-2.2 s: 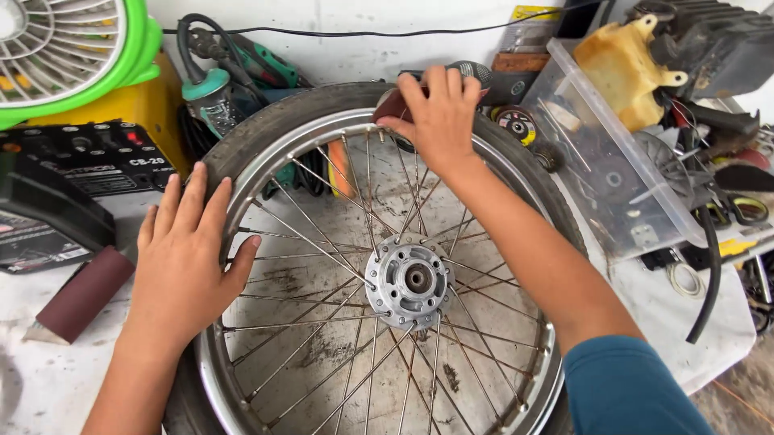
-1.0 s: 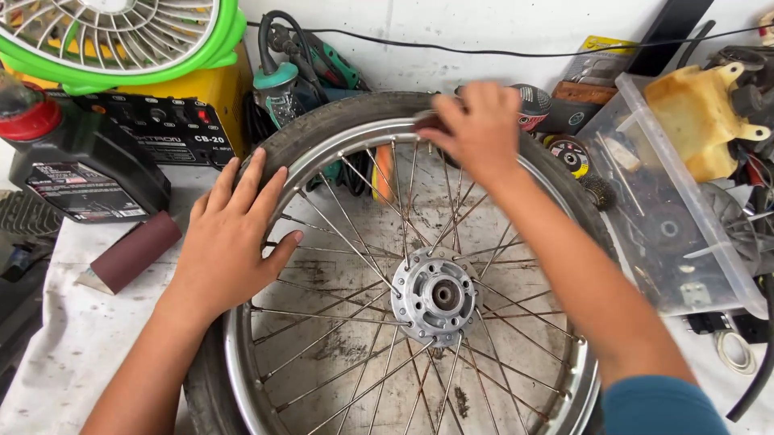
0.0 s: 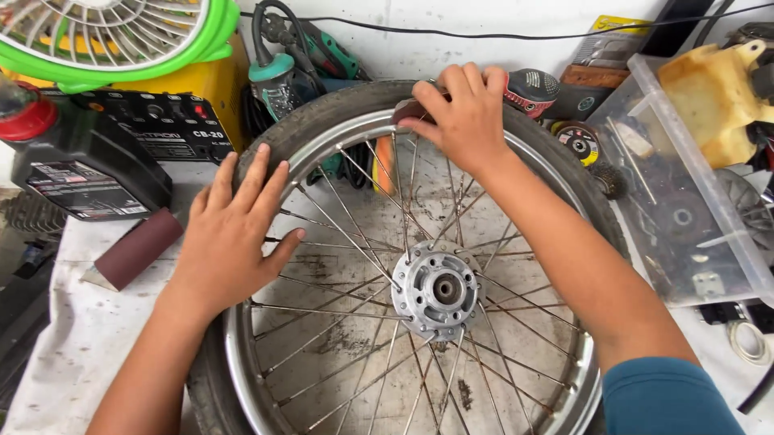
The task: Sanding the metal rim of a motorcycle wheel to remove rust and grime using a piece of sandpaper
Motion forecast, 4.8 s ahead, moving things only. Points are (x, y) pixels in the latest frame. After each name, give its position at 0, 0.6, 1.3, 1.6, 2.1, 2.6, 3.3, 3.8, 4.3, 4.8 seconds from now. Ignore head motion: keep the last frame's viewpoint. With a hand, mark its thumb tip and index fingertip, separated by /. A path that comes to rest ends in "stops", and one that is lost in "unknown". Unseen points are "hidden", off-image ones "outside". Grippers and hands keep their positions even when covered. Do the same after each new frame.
folded maroon sandpaper piece: (411, 112) (436, 109) (501, 130) (390, 111) (413, 116) (405, 113) (411, 109) (409, 106) (406, 107) (396, 107)
right hand: (393, 120)/(426, 91) (417, 123)/(441, 86) (479, 141)/(518, 112) (371, 124)/(401, 90) (389, 125)/(419, 101) (386, 128)/(415, 92) (390, 128)/(420, 89) (392, 129)/(421, 85) (384, 126)/(420, 86) (373, 128)/(398, 87)

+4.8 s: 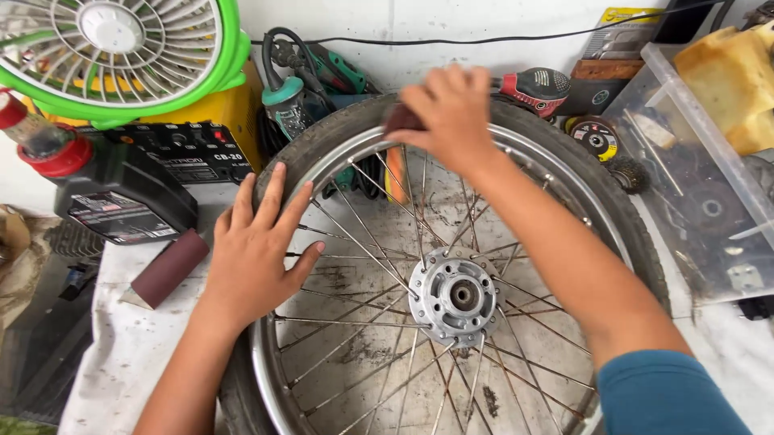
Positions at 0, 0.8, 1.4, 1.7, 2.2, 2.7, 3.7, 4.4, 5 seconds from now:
folded maroon sandpaper piece: (404, 120) (490, 120) (493, 118) (403, 126) (434, 122) (461, 119) (448, 118) (424, 119) (510, 126)
left hand: (322, 246)/(308, 185) (319, 247)/(306, 188) (321, 245)/(309, 187) (320, 246)/(309, 188) (322, 248)/(310, 192) (320, 248)/(309, 191) (325, 252)/(312, 195) (324, 254)/(314, 201) (324, 255)/(313, 203)
right hand: (383, 142)/(405, 100) (463, 142)/(494, 100) (461, 137)/(496, 100) (385, 137)/(419, 109) (413, 130)/(448, 106) (435, 130)/(474, 102) (421, 131)/(457, 99) (402, 135)/(431, 100) (484, 140)/(517, 108)

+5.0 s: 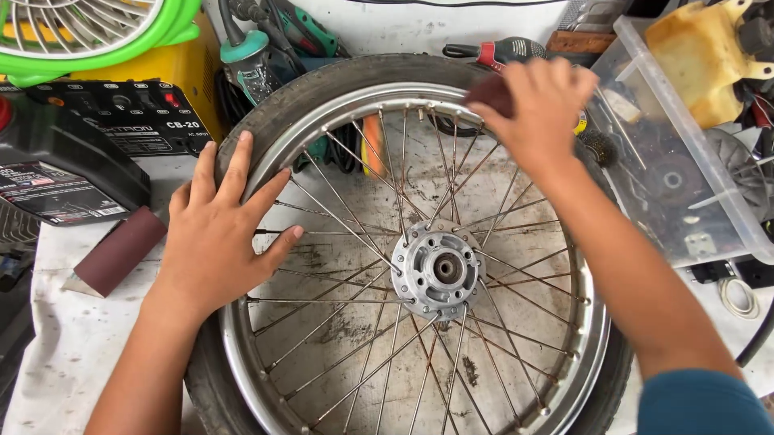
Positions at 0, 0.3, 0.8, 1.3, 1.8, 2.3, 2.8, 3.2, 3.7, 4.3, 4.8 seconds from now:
folded maroon sandpaper piece: (491, 94) (445, 84) (494, 97) (523, 113) (550, 133) (561, 142) (452, 82) (351, 93) (391, 114) (292, 134) (292, 140)
left hand: (299, 231)/(285, 174) (302, 231)/(290, 174) (301, 227)/(288, 171) (300, 228)/(285, 171) (300, 231)/(287, 171) (300, 228)/(286, 171) (297, 231)/(283, 175) (299, 230)/(281, 160) (377, 191)/(313, 99) (281, 151)/(265, 132) (316, 152)/(273, 132)
right hand: (465, 109)/(499, 75) (417, 97)/(460, 69) (464, 109)/(505, 80) (495, 119)/(538, 98) (518, 137)/(569, 120) (532, 143)/(585, 139) (429, 99)/(461, 64) (331, 109)/(352, 69) (393, 119)/(383, 73) (485, 120)/(481, 115) (517, 63)/(524, 49)

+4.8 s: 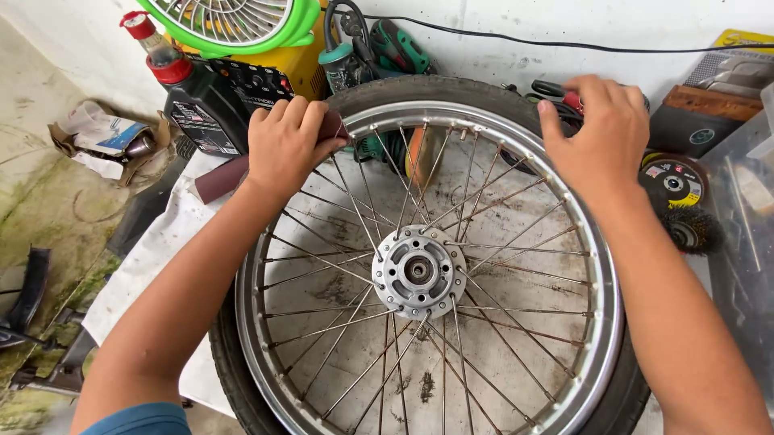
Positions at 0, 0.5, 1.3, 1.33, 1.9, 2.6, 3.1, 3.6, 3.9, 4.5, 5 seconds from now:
folded maroon sandpaper piece: (330, 126) (409, 96) (397, 97) (398, 96) (397, 95) (434, 91) (375, 96) (338, 112) (370, 99) (408, 90) (414, 91)
left hand: (349, 141)/(314, 115) (422, 117)/(401, 76) (414, 123)/(385, 81) (414, 124)/(386, 81) (412, 121)/(382, 81) (436, 114)/(419, 76) (389, 118)/(364, 80) (341, 132)/(323, 99) (376, 123)/(364, 83) (409, 107)/(396, 80) (414, 113)/(407, 79)
right hand: (545, 102)/(562, 90) (541, 122)/(563, 121) (514, 34)/(501, 57) (500, 44)/(496, 70) (600, 130)/(690, 74) (482, 123)/(515, 87) (494, 135)/(533, 102) stops

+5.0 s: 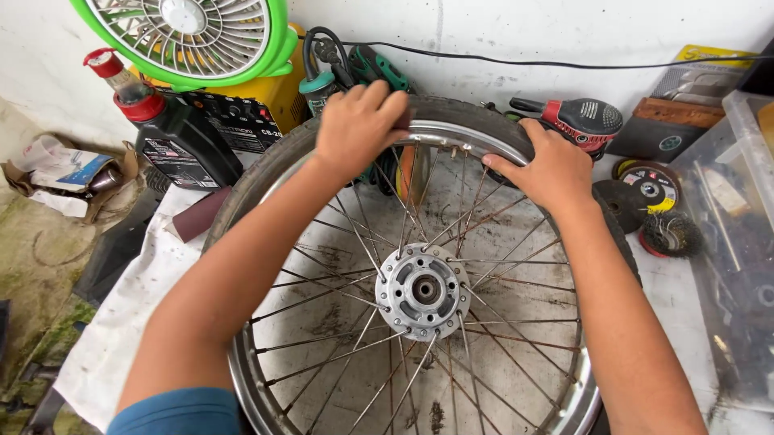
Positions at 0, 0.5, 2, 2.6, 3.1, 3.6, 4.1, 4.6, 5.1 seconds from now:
folded maroon sandpaper piece: (402, 117) (370, 121) (354, 136) (370, 125) (360, 130) (373, 124) (379, 123) (382, 125) (411, 127)
left hand: (402, 138)/(395, 107) (377, 138)/(361, 117) (368, 140)/(342, 130) (372, 145)/(356, 116) (365, 148)/(348, 120) (381, 141)/(368, 114) (385, 138)/(375, 111) (391, 135)/(380, 113) (400, 106)/(411, 111)

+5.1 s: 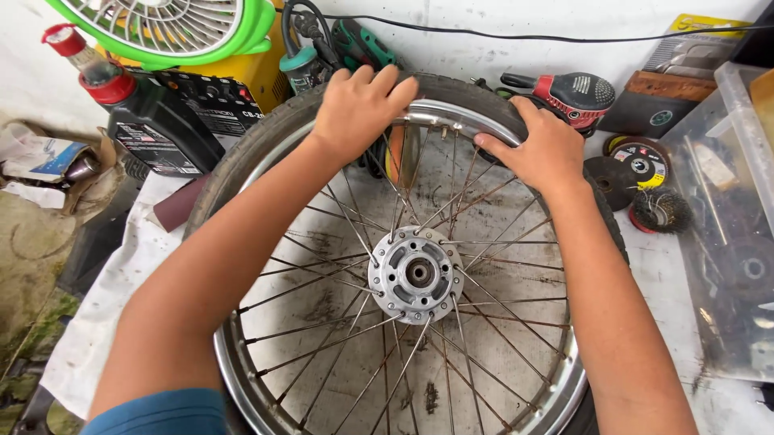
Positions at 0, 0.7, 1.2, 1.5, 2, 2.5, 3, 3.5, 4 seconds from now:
folded maroon sandpaper piece: (398, 106) (336, 119) (354, 117) (376, 108) (354, 109) (351, 112) (353, 106) (316, 119) (316, 115)
left hand: (386, 84)/(398, 90) (345, 115)/(328, 113) (340, 122)/(354, 105) (380, 105)/(376, 100) (359, 110)/(350, 103) (367, 109)/(343, 106) (368, 110)/(345, 101) (326, 129)/(306, 116) (334, 135)/(297, 109)

